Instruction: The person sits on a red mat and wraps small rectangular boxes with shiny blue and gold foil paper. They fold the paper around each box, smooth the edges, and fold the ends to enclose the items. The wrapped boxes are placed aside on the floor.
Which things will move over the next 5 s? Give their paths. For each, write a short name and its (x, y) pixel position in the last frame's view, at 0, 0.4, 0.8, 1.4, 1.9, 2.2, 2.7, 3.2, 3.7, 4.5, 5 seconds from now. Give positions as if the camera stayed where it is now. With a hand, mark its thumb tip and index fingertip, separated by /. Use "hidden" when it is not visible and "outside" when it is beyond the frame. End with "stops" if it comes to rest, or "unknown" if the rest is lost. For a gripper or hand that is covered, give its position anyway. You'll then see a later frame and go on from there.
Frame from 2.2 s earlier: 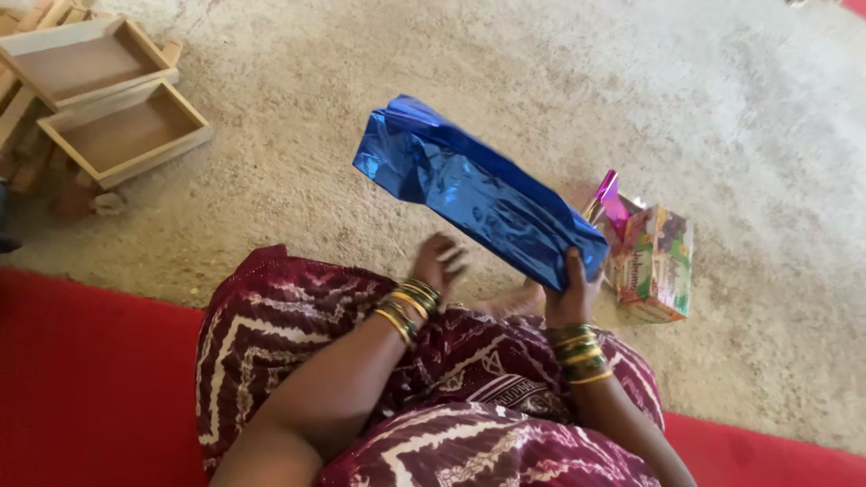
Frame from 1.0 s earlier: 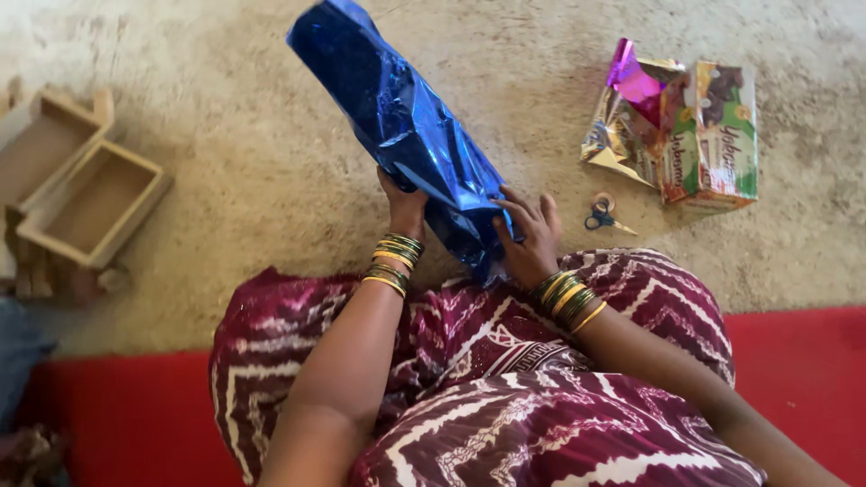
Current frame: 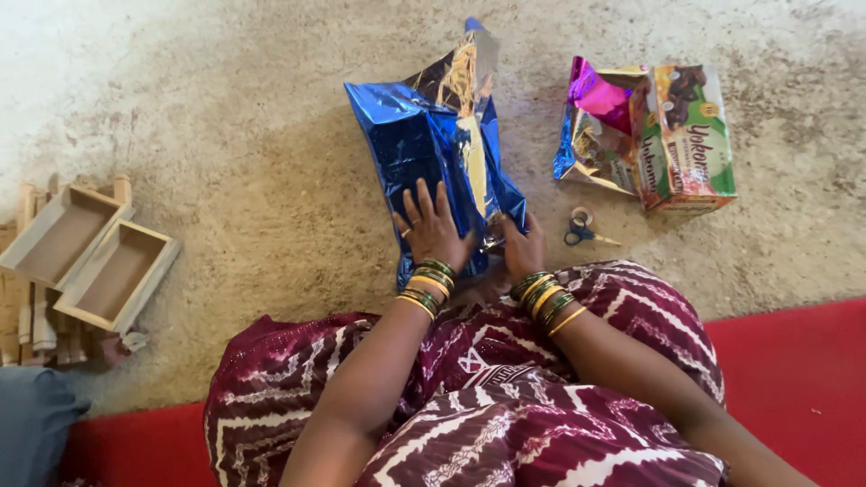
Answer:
blue and gold foil sheet: (436, 162) (432, 171) (401, 211) (378, 225) (387, 241) (389, 241) (391, 219) (379, 203) (378, 203) (355, 193) (363, 189)
Yokomo toy car box: hidden hidden (404, 199) (404, 199) (404, 199) (404, 199) (404, 199) (404, 199) (404, 199) (404, 199) (375, 181)
left hand: (471, 230)/(436, 182) (436, 233)/(427, 229) (274, 268)/(271, 270) (468, 334)/(455, 312) (465, 351)/(458, 331) (491, 373)/(496, 350) (290, 289)/(247, 288) (251, 296)/(226, 295) (225, 283)/(214, 285) (354, 230)/(290, 205) (408, 262)/(349, 204)
right hand: (501, 215)/(499, 211) (496, 226)/(494, 221) (493, 236)/(498, 226) (506, 248)/(544, 228) (495, 292)/(522, 248) (457, 358)/(458, 312) (479, 318)/(487, 281) (474, 322)/(479, 289) (477, 319)/(484, 284) (467, 318)/(473, 290) (445, 329)/(453, 297)

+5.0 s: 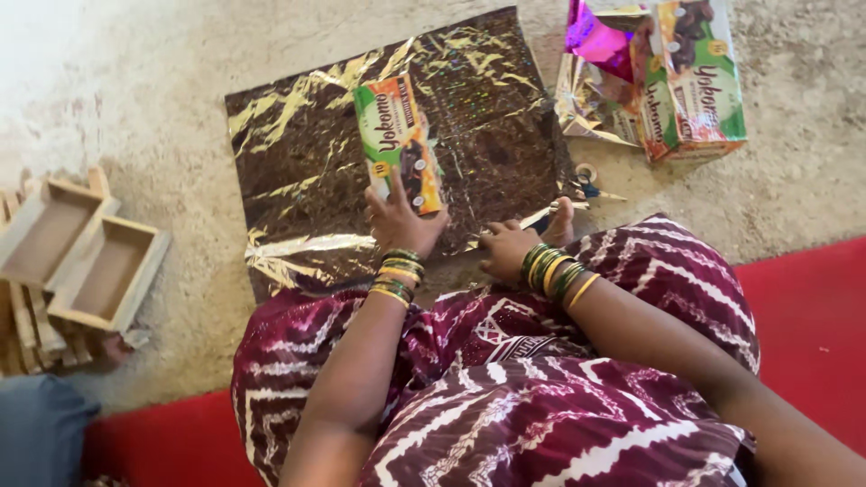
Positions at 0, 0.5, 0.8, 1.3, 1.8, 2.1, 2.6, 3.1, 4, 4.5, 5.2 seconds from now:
blue and gold foil sheet: (399, 152) (418, 155) (413, 153) (412, 151) (414, 154) (411, 157) (408, 164) (399, 161) (425, 163) stops
Yokomo toy car box: (399, 146) (408, 140) (413, 132) (417, 133) (433, 136) stops
left hand: (443, 214)/(387, 167) (454, 206)/(401, 159) (458, 198)/(407, 152) (459, 195)/(408, 153) (455, 187)/(388, 156) (441, 227)/(409, 205) (438, 238)/(407, 217) (431, 250)/(404, 240) (301, 270)/(291, 289) (322, 291)/(270, 277) (326, 284)/(303, 285)
right hand: (481, 269)/(483, 243) (480, 278)/(481, 246) (478, 278)/(474, 249) (477, 284)/(473, 260) (474, 284)/(471, 259) (539, 192)/(538, 165) (589, 180)/(594, 156) (597, 181)/(600, 153) (583, 185)/(591, 139) (584, 190)/(586, 139) (592, 184)/(584, 141)

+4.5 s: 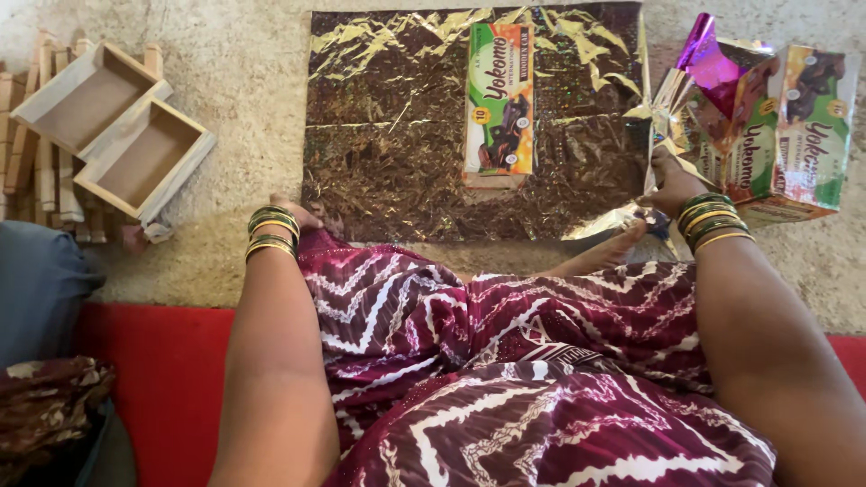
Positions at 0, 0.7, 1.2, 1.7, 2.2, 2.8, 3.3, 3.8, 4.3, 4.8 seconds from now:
blue and gold foil sheet: (474, 124) (477, 123) (481, 119) (479, 114) (484, 111) (494, 117) (473, 108) (467, 107) (455, 97) (463, 83)
Yokomo toy car box: (499, 100) (499, 100) (499, 100) (499, 100) (499, 100) (499, 100) (499, 100) (499, 100) (484, 74) (483, 74)
left hand: (327, 226)/(275, 196) (332, 220)/(308, 215) (312, 208)/(297, 208) (305, 203)/(277, 190) (360, 202)/(336, 173) (505, 287)/(516, 260) (501, 278)/(508, 256) (499, 206)/(484, 173) (484, 150)/(443, 125) (463, 146)/(435, 131)
right hand: (630, 202)/(648, 149) (640, 199)/(646, 152) (641, 201)/(643, 154) (638, 202)/(641, 153) (649, 183)/(643, 135) (636, 203)/(634, 163) (588, 244)/(579, 208) (538, 256)/(539, 241) (614, 158)/(673, 119) (621, 168)/(662, 134)

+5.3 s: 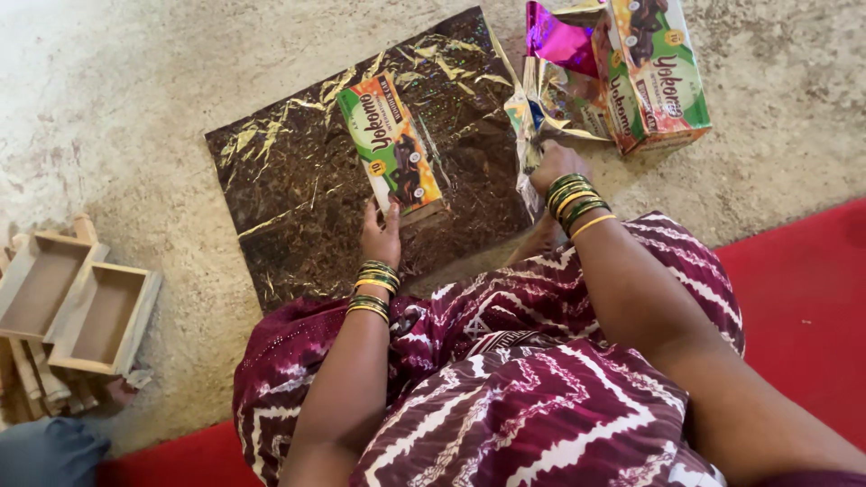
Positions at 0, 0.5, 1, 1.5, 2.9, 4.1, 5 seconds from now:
blue and gold foil sheet: (372, 160) (373, 172) (379, 170) (379, 175) (381, 181) (338, 200) (329, 203)
left hand: (394, 205)/(376, 195) (268, 203)/(230, 194) (300, 277)/(285, 287) (289, 291)/(278, 299) (285, 243)/(252, 231) (408, 234)/(405, 201) (399, 210)/(395, 203)
right hand: (542, 170)/(544, 152) (540, 164)/(551, 163) (531, 187)/(553, 129) (536, 180)/(568, 138) (551, 182)/(564, 152) (458, 224)/(464, 220) (411, 257)/(405, 244)

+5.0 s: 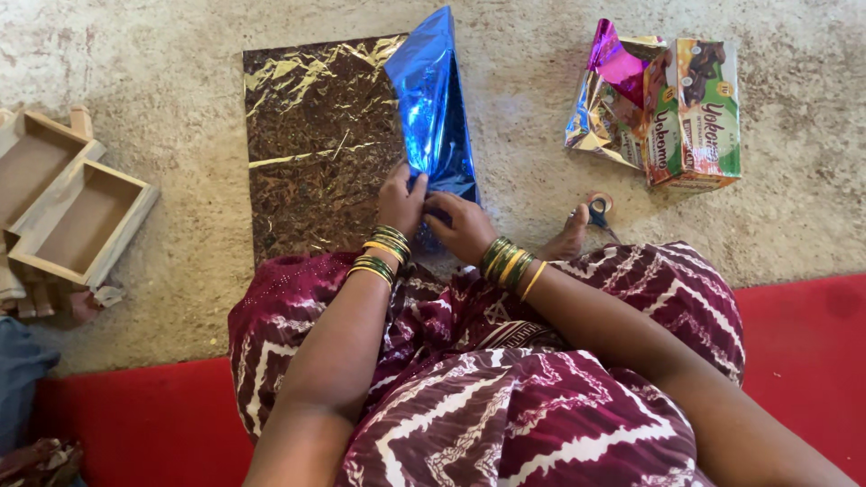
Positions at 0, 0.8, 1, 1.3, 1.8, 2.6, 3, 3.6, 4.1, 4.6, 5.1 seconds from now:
left hand: (424, 173)/(419, 166) (411, 170)/(404, 171) (411, 172)/(405, 176) (411, 171)/(403, 169) (413, 171)/(403, 168) (415, 172)/(407, 165) (416, 170)/(407, 163) (415, 175)/(405, 164) (406, 178)/(399, 166) (406, 177)/(397, 167) (433, 190)/(394, 184)
right hand: (429, 219)/(426, 206) (480, 214)/(464, 191) (482, 214)/(464, 190) (478, 217)/(461, 185) (456, 226)/(485, 166) (480, 234)/(470, 227) (457, 232)/(456, 219) (409, 151)/(421, 107) (410, 152)/(421, 111) (417, 155)/(417, 110) (430, 175)/(413, 111)

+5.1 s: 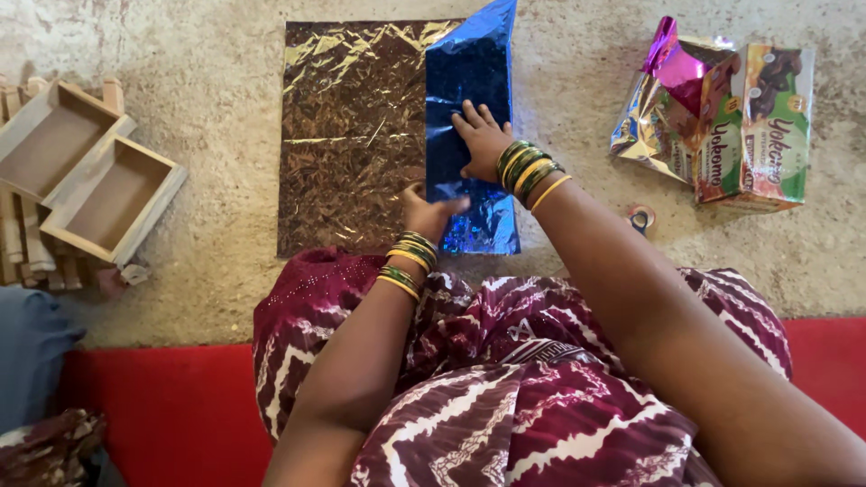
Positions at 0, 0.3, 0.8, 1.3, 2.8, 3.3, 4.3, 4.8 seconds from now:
left hand: (464, 195)/(423, 184) (462, 221)/(420, 194) (494, 174)/(453, 122) (483, 176)/(455, 145) (503, 149)/(467, 102) (508, 145)/(457, 95) (509, 162)/(459, 92) (492, 158)/(442, 93)
right hand: (462, 180)/(450, 110) (461, 179)/(449, 111) (454, 170)/(448, 113) (462, 165)/(451, 114) (470, 218)/(481, 169) (473, 223)/(484, 173) (477, 203)/(501, 169) (466, 219)/(498, 171)

